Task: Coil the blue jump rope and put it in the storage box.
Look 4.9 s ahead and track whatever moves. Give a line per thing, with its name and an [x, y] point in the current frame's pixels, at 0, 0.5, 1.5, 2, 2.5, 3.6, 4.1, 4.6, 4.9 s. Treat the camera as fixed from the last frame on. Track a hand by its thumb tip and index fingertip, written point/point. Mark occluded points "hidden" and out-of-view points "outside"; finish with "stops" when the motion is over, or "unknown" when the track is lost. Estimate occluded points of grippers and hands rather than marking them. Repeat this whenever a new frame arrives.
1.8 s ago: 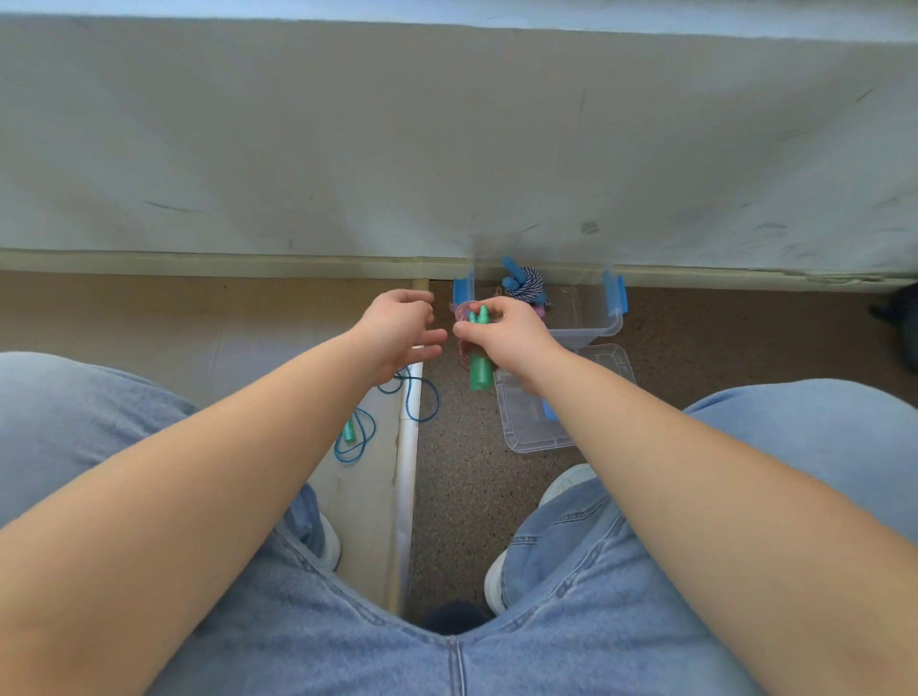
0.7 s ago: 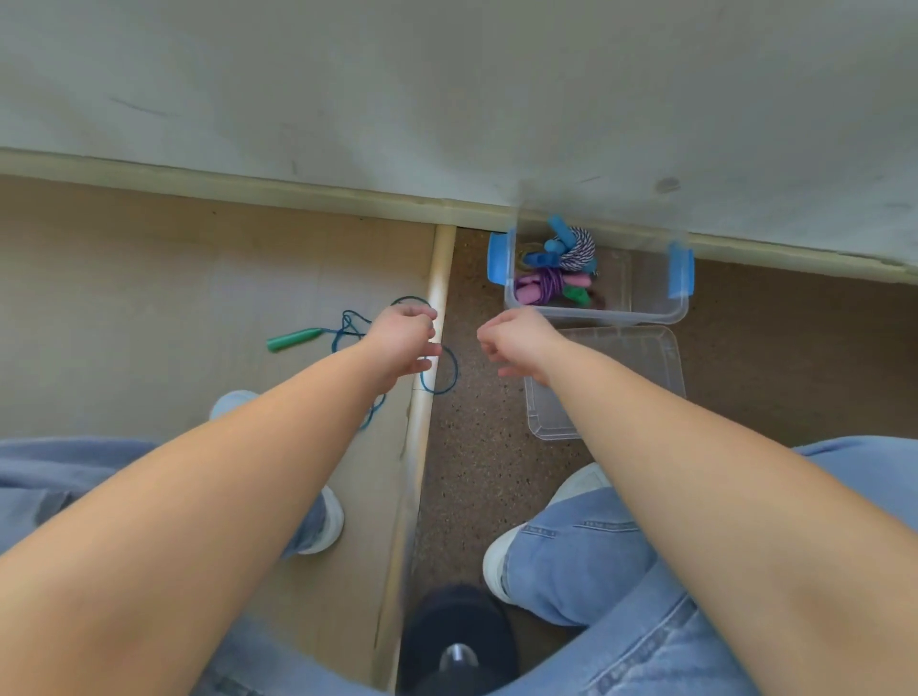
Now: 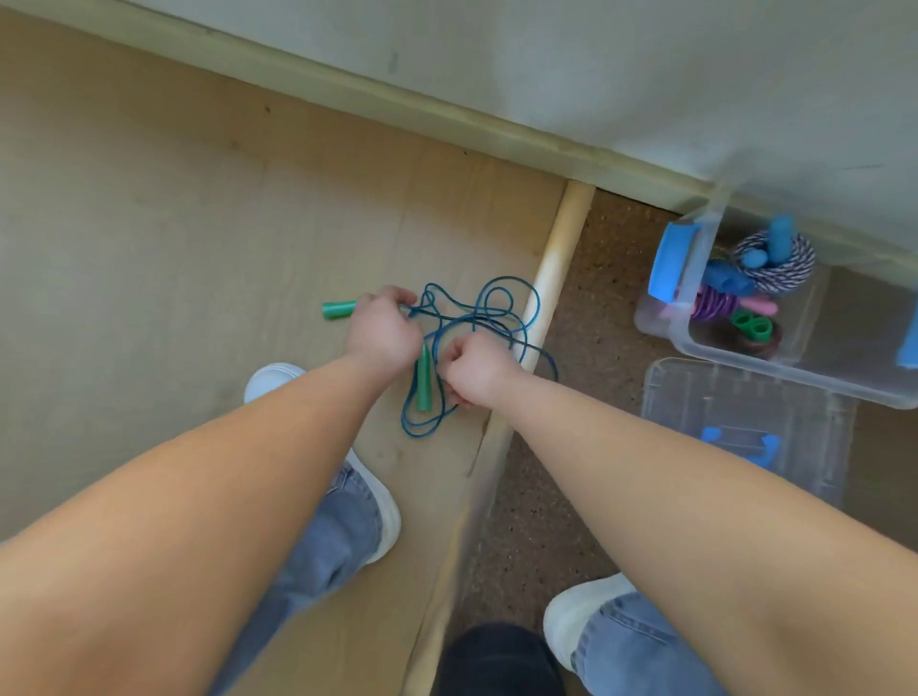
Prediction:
blue jump rope with green handles: [442, 333] [432, 335] [645, 451] outside outside outside outside outside outside
left hand: [401, 318]/[410, 296] [391, 355]/[384, 336] [614, 380]/[663, 335] outside [916, 548]/outside outside/[705, 655] [899, 550]/[827, 695] outside/[782, 643] [905, 530]/[705, 569]
right hand: [448, 365]/[442, 375] [407, 369]/[426, 372] [647, 360]/[611, 333] outside outside [824, 693]/[825, 682] outside [830, 596]/[848, 596] outside

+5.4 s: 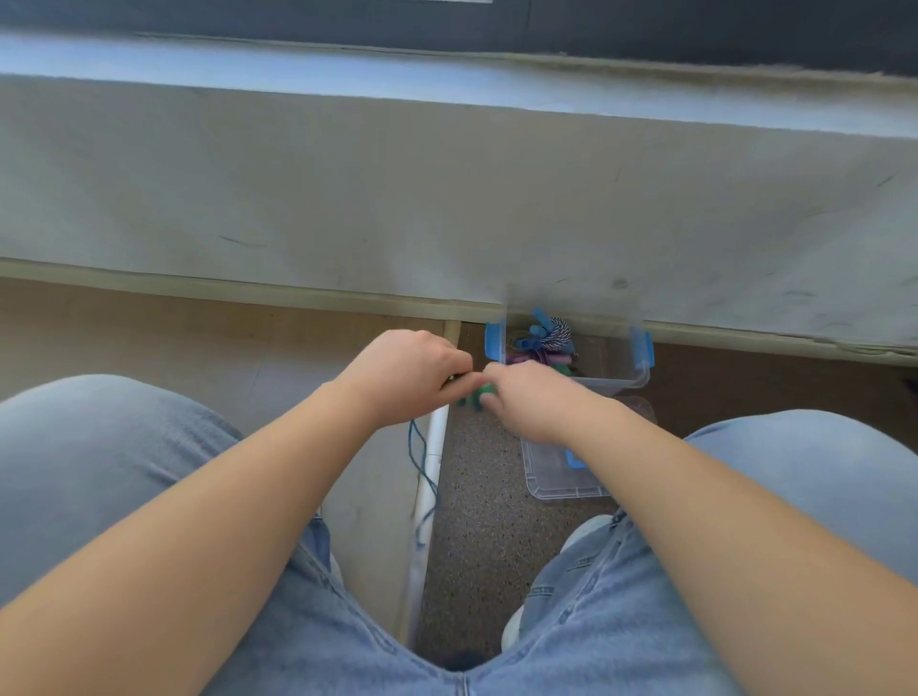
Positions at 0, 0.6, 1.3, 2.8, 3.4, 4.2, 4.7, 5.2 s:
blue jump rope with green handles: [478, 393] [475, 326] [444, 424] [470, 346] [508, 302] [499, 316] [520, 302] [496, 318]
left hand: [483, 366]/[439, 382] [457, 356]/[459, 376] [463, 359]/[418, 386] [438, 316]/[441, 325] [447, 325]/[423, 377] [475, 341]/[485, 350] [476, 336]/[490, 331] [476, 346]/[484, 355]
right hand: [484, 393]/[493, 392] [482, 334]/[483, 351] [460, 428]/[464, 437] [467, 330]/[465, 363] [519, 276]/[485, 292] [505, 294]/[478, 319] [531, 278]/[507, 305] [506, 293]/[487, 323]

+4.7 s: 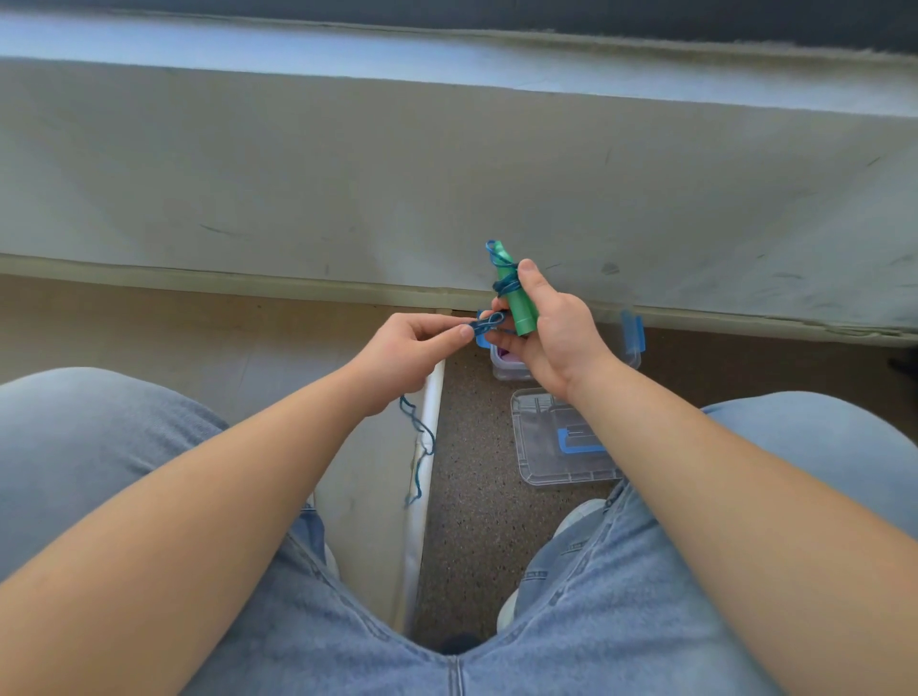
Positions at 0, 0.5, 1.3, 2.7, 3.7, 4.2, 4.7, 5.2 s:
blue jump rope with green handles: [509, 288] [486, 305] [480, 313] [481, 314] [470, 333] [463, 409] [499, 331] [471, 336]
left hand: [466, 324]/[479, 318] [466, 334]/[474, 343] [455, 331]/[444, 348] [468, 323]/[483, 336] [450, 326]/[447, 363] [474, 331]/[420, 352] [479, 357]/[453, 377] [438, 297]/[413, 344]
right hand: [521, 264]/[496, 291] [495, 280]/[476, 310] [483, 285]/[464, 314] [482, 287]/[466, 321] [488, 289]/[497, 354] [466, 349]/[497, 380] [532, 292]/[534, 336] [485, 298]/[504, 348]

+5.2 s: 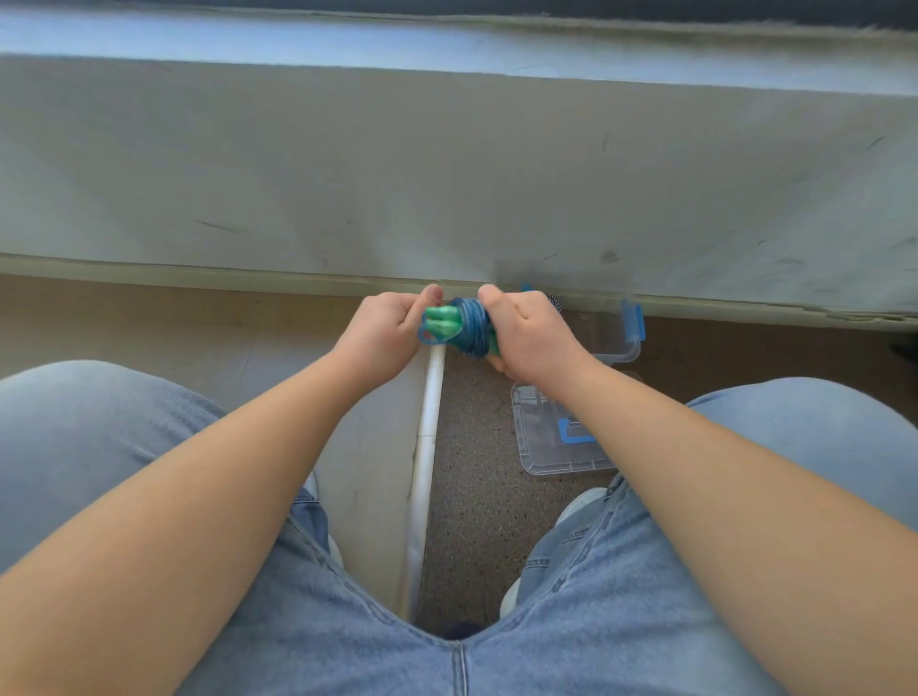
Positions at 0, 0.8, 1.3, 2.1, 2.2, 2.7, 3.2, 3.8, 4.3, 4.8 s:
blue jump rope with green handles: [468, 326] [457, 332] [497, 327] [460, 341] [459, 350] [479, 325] [471, 334] [484, 330] stops
left hand: [435, 288]/[410, 334] [443, 290]/[423, 332] [487, 329]/[464, 358] [442, 313]/[451, 334] [442, 316]/[447, 343] [449, 324]/[454, 300] [456, 317]/[452, 299] [458, 310]/[459, 292] [448, 309]/[456, 299] [458, 307]/[457, 293]
right hand: [481, 287]/[501, 337] [472, 294]/[479, 344] [520, 289]/[522, 332] [481, 306]/[500, 333] [481, 318]/[470, 309] [491, 297]/[480, 300] [480, 312]/[465, 307] [498, 278]/[485, 271] [470, 305]/[459, 293] [476, 301]/[469, 301]

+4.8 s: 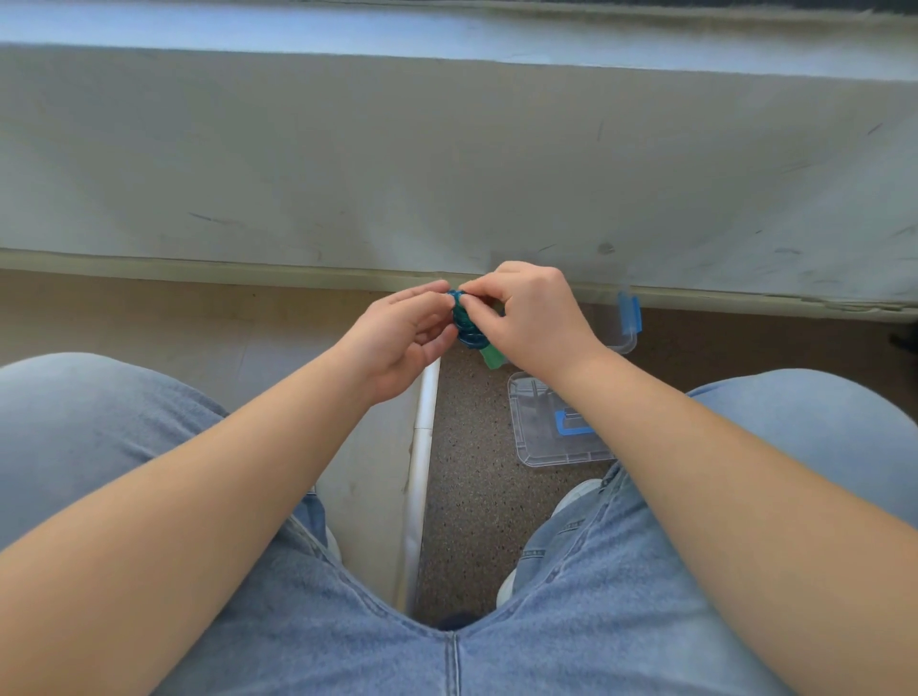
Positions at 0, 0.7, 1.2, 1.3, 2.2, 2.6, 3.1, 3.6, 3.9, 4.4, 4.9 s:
blue jump rope with green handles: [472, 326] [469, 336] [466, 355] [467, 360] [460, 336] [458, 338] [471, 347] [475, 365] [472, 383] [477, 362] [549, 312]
left hand: [450, 298]/[449, 284] [451, 303]/[451, 293] [446, 324]/[451, 315] [445, 326]/[451, 320] [451, 298]/[455, 294] [450, 302]/[454, 293] [455, 313]/[470, 331] [436, 322]/[451, 316] [406, 318]/[428, 304] [448, 304]/[454, 298] [510, 309]/[516, 297]
right hand: [468, 292]/[461, 292] [463, 311]/[455, 304] [457, 324]/[451, 320] [451, 326]/[443, 320] [467, 301]/[461, 286] [466, 303]/[457, 300] [459, 327]/[441, 293] [436, 357]/[444, 331] [422, 376]/[435, 358] [461, 350]/[463, 321] [561, 299]/[574, 286]

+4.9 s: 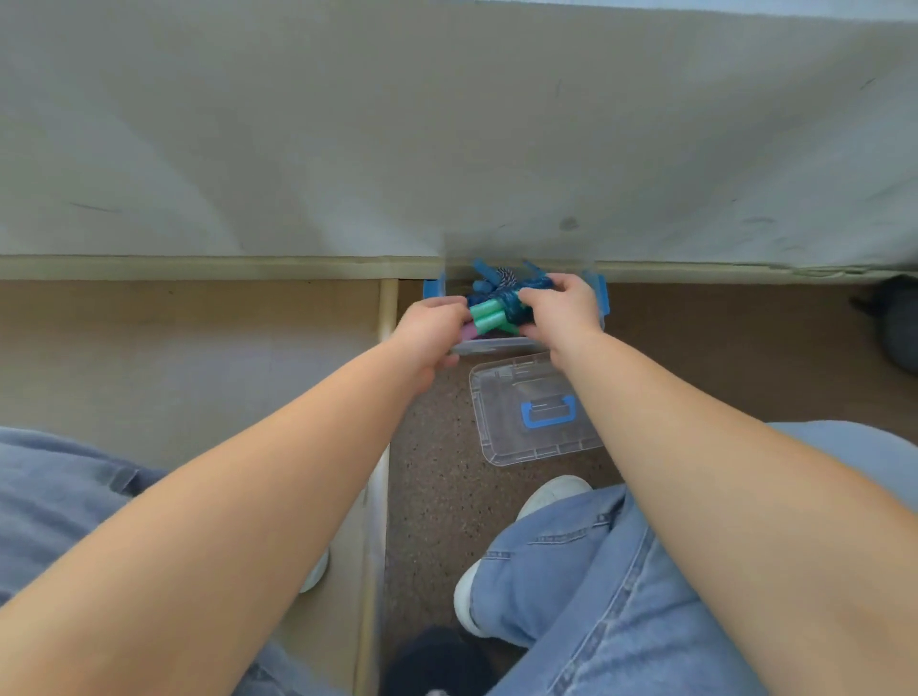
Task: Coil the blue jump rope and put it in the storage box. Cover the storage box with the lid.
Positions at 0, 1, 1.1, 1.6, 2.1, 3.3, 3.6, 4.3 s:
blue jump rope with green handles: [509, 309] [564, 306] stops
clear plastic lid with blue handle: [539, 408] [542, 392] [543, 397] [528, 399] [518, 334] [518, 291] stops
left hand: [463, 312]/[469, 296] [492, 370]/[479, 383] [495, 372]/[471, 387] [469, 389]/[463, 399] [406, 329]/[428, 334] [452, 292]/[431, 276] [453, 293]/[429, 274] [448, 294]/[441, 279]
right hand: [521, 295]/[536, 277] [571, 369]/[582, 369] [574, 380]/[605, 373] [585, 382]/[616, 372] [653, 303]/[642, 316] [600, 296]/[603, 267] [600, 295]/[601, 265] [589, 300]/[597, 280]

